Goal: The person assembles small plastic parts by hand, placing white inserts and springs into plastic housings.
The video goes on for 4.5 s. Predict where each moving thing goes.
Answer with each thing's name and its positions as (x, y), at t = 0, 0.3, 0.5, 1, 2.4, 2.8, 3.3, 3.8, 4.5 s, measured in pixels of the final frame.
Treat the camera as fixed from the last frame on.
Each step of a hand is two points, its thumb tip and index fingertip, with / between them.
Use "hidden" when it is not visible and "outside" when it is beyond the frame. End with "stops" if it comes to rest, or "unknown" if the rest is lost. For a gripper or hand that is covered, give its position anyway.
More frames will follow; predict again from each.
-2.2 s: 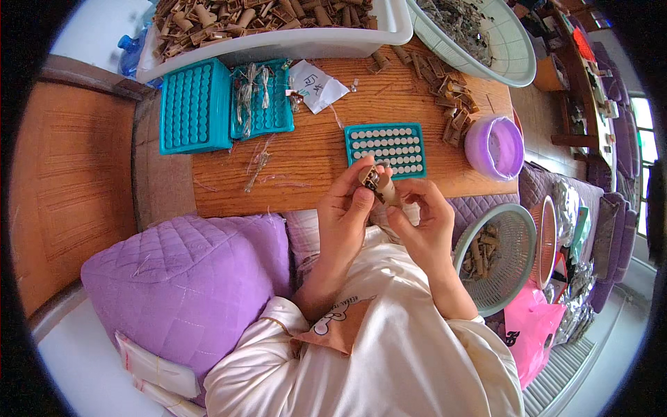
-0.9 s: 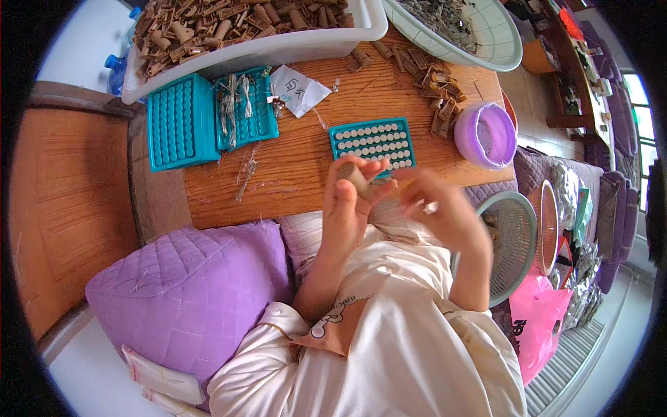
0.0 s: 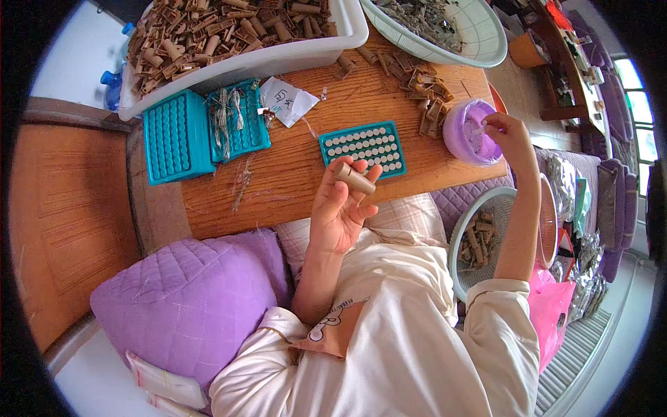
brown cork-shaped light housing: (355, 179) (358, 181) (356, 179) (373, 193) (396, 205) (404, 207) (467, 209) hidden hidden
left hand: (338, 183)/(350, 158) (337, 178)/(352, 160) (334, 175)/(354, 160) (349, 186)/(375, 171) (389, 192)/(404, 182) (396, 193)/(412, 187) (395, 190)/(398, 173) (246, 6)/(236, 5) (267, 12)/(257, 10)
right hand: (487, 128)/(485, 121) (489, 127)/(488, 124) (490, 125)/(487, 122) (398, 167)/(400, 164) (413, 189)/(411, 186) (417, 193)/(415, 188) (476, 200)/(468, 195) (506, 158)/(499, 152) (439, 23)/(440, 20)

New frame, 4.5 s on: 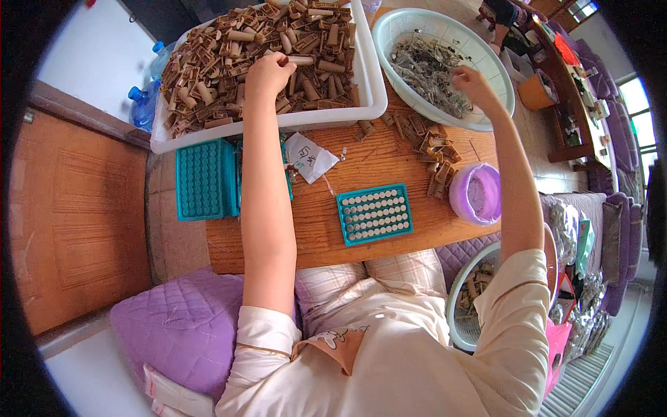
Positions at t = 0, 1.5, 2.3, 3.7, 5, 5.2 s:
brown plastic housing half: (283, 62) (384, 228) (372, 251) (377, 221) (401, 236) (399, 238)
LED module with coiled wire: (454, 79) (438, 265) (406, 247) (409, 244) (405, 245) (403, 245)
left hand: (295, 66)/(286, 60) (417, 234)/(409, 210) (400, 259)/(401, 213) (367, 232)/(382, 200) (398, 248)/(398, 212) (402, 253)/(399, 210)
right hand: (453, 82)/(454, 78) (429, 278)/(431, 266) (411, 253)/(422, 231) (420, 250)/(424, 244) (409, 251)/(415, 251) (407, 253)/(412, 251)

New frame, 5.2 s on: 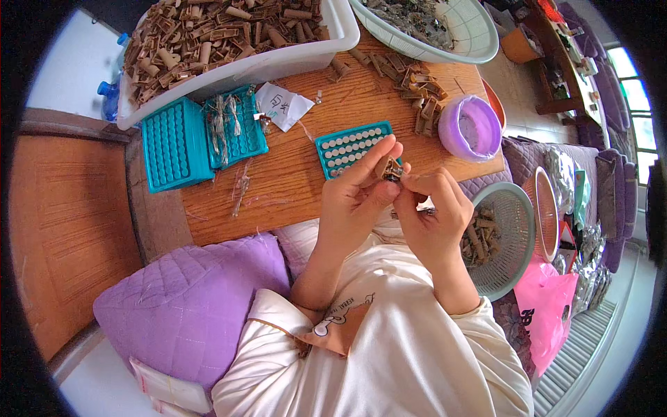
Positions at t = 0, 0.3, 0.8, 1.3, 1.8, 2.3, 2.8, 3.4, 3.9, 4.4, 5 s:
brown plastic housing half: (390, 169) (378, 165) (373, 169) (367, 159) (373, 160) (339, 178) (355, 182) (359, 185) (367, 186) stops
LED module with coiled wire: (395, 176) (384, 169) (375, 169) (370, 162) (389, 163) hidden hidden hidden hidden hidden hidden
left hand: (396, 185)/(386, 137) (386, 180)/(379, 136) (371, 176)/(368, 140) (345, 156)/(363, 135) (378, 168)/(373, 140) (337, 176)/(333, 151) (355, 177)/(356, 158) (359, 180)/(368, 168) (369, 181)/(376, 170) stops
right hand: (402, 186)/(407, 181) (399, 191)/(395, 179) (404, 191)/(406, 163) (399, 186)/(394, 152) (382, 167)/(379, 131) (394, 138)/(391, 128) (369, 174)/(365, 166) (397, 146)/(393, 134) (400, 148)/(399, 142) (391, 179)/(386, 165) (405, 164)/(406, 155)

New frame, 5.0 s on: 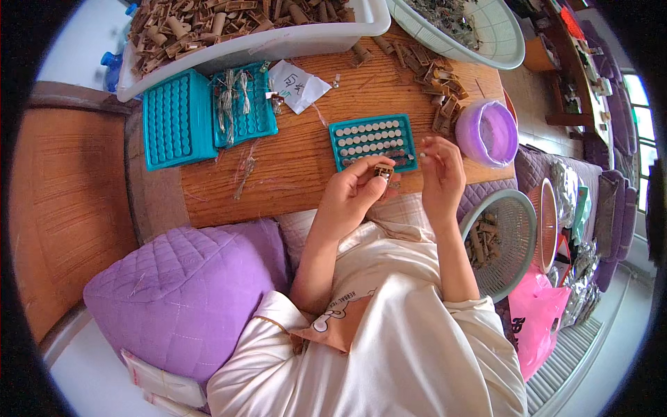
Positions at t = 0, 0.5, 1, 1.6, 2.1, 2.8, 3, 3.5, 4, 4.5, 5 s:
brown plastic housing half: (382, 175) (386, 183) (390, 189) (383, 178) (372, 165) (360, 167) (367, 167) (373, 170) (364, 172) (358, 171) (376, 172)
brown plastic housing cover: hidden hidden hidden (420, 76) (407, 158) (381, 170) (380, 168) (381, 172) (369, 174) hidden hidden
brown plastic housing shell: (360, 55) (360, 55) (365, 50) (388, 73) stops
left hand: (386, 177)/(393, 163) (392, 195)/(394, 175) (392, 195)/(402, 183) (389, 187)/(396, 170) (360, 169)/(366, 139) (366, 180)/(357, 147) (376, 183)/(365, 148) (380, 189)/(375, 151) (359, 184)/(374, 162) (364, 187)/(361, 152) (390, 183)/(379, 153)
right hand: (422, 160)/(424, 152) (404, 186)/(408, 177) (363, 60)/(382, 49) (423, 85)/(422, 59) (416, 162)/(410, 147) (385, 186)/(389, 164) (383, 187)/(387, 165) (383, 191)/(391, 170) (365, 200)/(366, 161) (487, 119)/(486, 113) (496, 126)/(492, 117)

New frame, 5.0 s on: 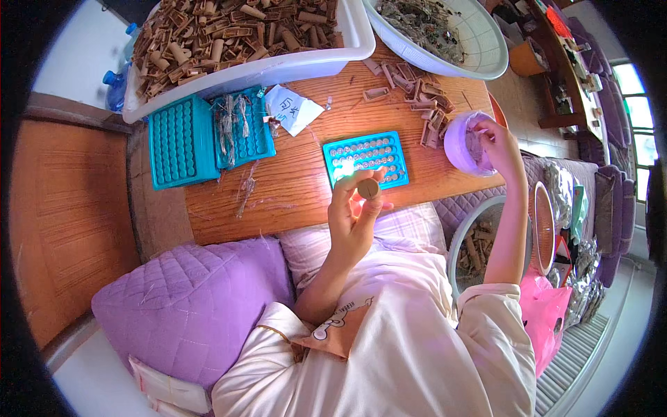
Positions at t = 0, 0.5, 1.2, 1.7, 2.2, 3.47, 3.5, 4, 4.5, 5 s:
brown plastic housing half: (367, 189) (372, 187) (374, 185) (376, 188) (380, 191) (378, 193) (378, 192) (380, 201) (382, 208) (382, 207)
left hand: (380, 198)/(369, 171) (371, 190)/(370, 164) (362, 180)/(371, 162) (360, 180)/(373, 163) (374, 181)/(384, 172) (373, 184)/(382, 173) (374, 183)/(383, 171) (369, 190)/(388, 176) (376, 194)/(391, 184) (379, 194)/(391, 183)
right hand: (483, 136)/(479, 128) (496, 136)/(494, 136) (483, 136)/(472, 132) (390, 164)/(388, 160) (387, 177)/(389, 172) (389, 176)/(390, 174) (390, 176)/(390, 174) (396, 187)/(397, 182) (397, 191)/(395, 183) (396, 194)/(395, 186)

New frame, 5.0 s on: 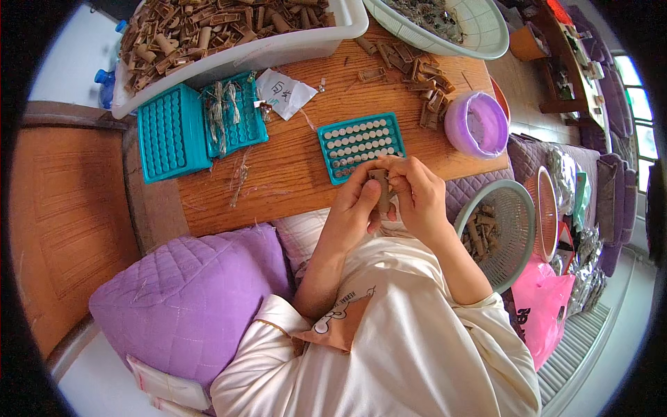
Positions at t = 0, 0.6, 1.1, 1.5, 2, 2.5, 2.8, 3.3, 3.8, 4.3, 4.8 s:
brown plastic housing half: (379, 191) (382, 190) (385, 194) (420, 214) hidden hidden hidden hidden hidden hidden hidden
brown plastic housing half: hidden hidden hidden hidden hidden hidden (214, 6) outside (366, 108) (337, 148) (371, 211)
LED module with coiled wire: hidden hidden hidden hidden hidden hidden (432, 7) (479, 4) (460, 124) (363, 135) (393, 142)
left hand: (375, 178)/(388, 166) (378, 177)/(390, 166) (375, 197)/(370, 171) (426, 233)/(402, 200) (242, 16)/(235, 16) (239, 18)/(227, 10) (225, 5)/outside outside (391, 92)/(380, 74) (361, 139)/(351, 130) (407, 193)/(407, 178)
right hand: (393, 177)/(392, 169) (397, 181)/(397, 176) (396, 208)/(403, 180) (429, 225)/(434, 210) (518, 196)/(520, 184) (410, 21)/(413, 11) (436, 14)/(435, 10) (496, 16)/(488, 10) (488, 112)/(470, 106) (459, 155)/(450, 156) (426, 181)/(430, 143)

